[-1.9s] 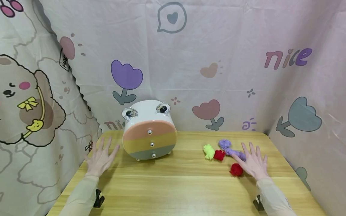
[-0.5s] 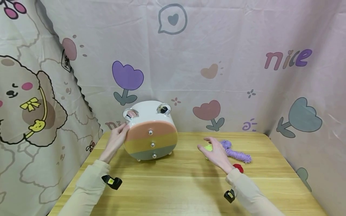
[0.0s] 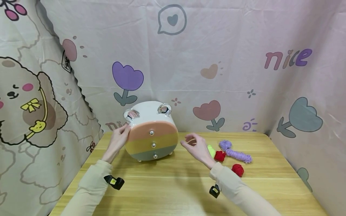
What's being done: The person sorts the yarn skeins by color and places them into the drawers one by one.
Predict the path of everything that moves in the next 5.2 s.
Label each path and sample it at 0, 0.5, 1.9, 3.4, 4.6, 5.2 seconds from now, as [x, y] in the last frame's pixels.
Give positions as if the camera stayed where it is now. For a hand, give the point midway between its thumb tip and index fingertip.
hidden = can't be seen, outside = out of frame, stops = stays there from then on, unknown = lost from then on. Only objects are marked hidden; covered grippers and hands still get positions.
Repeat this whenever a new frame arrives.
peach-orange drawer: [151, 130] [151, 130] [152, 130] [154, 137] [155, 141] [155, 141]
right hand: [180, 141] [156, 137] [148, 134] [150, 147] [151, 152] [157, 153]

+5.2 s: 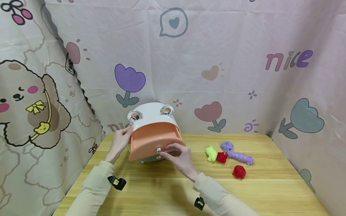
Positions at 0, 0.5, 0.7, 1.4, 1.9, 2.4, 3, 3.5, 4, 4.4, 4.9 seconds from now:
round red yarn skein: [239, 172] [239, 172] [239, 172] [239, 172] [239, 172] [239, 172] [238, 171] [238, 171] [232, 163] [222, 153] [207, 136]
right hand: [159, 154] [196, 153] [210, 153] [219, 157] [228, 161] [232, 169] [234, 172] [233, 171] [228, 163] [217, 152] [203, 136]

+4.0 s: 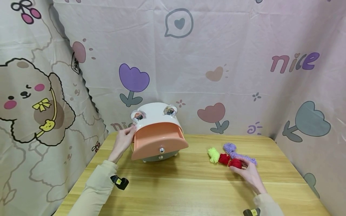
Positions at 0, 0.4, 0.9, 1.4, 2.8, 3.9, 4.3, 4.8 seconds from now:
round red yarn skein: [235, 164] [225, 155] [211, 137] [195, 127] [149, 140] stops
right hand: [231, 165] [220, 153] [206, 137] [189, 127] [156, 123] [171, 124] [182, 128] [198, 137]

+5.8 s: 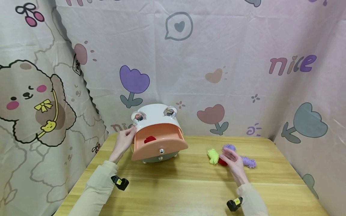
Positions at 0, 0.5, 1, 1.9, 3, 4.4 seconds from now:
small red yarn skein: [223, 161] [223, 161] [223, 161] [224, 160] [224, 160] [220, 152]
right hand: [219, 153] [225, 159] [226, 161] [223, 160] [223, 162] [220, 153]

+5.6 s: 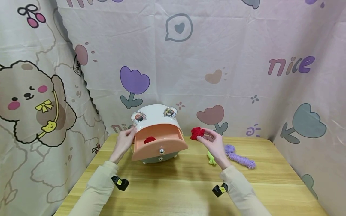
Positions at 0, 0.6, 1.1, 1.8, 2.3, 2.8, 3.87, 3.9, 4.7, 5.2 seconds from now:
small red yarn skein: [197, 133] [186, 128] [178, 125] [171, 126] [166, 136] stops
right hand: [196, 134] [184, 129] [175, 127] [170, 125] [172, 126] [179, 129] [169, 150] [168, 150] [158, 154] [157, 155]

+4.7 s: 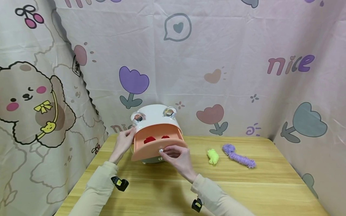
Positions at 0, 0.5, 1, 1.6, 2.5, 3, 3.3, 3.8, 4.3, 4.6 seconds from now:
peach-orange drawer: [159, 143] [159, 143] [159, 142] [158, 139] [157, 134] stops
right hand: [157, 155] [157, 155] [157, 154] [155, 147] [154, 138] [153, 136] [153, 136] [154, 137] [156, 146] [156, 149]

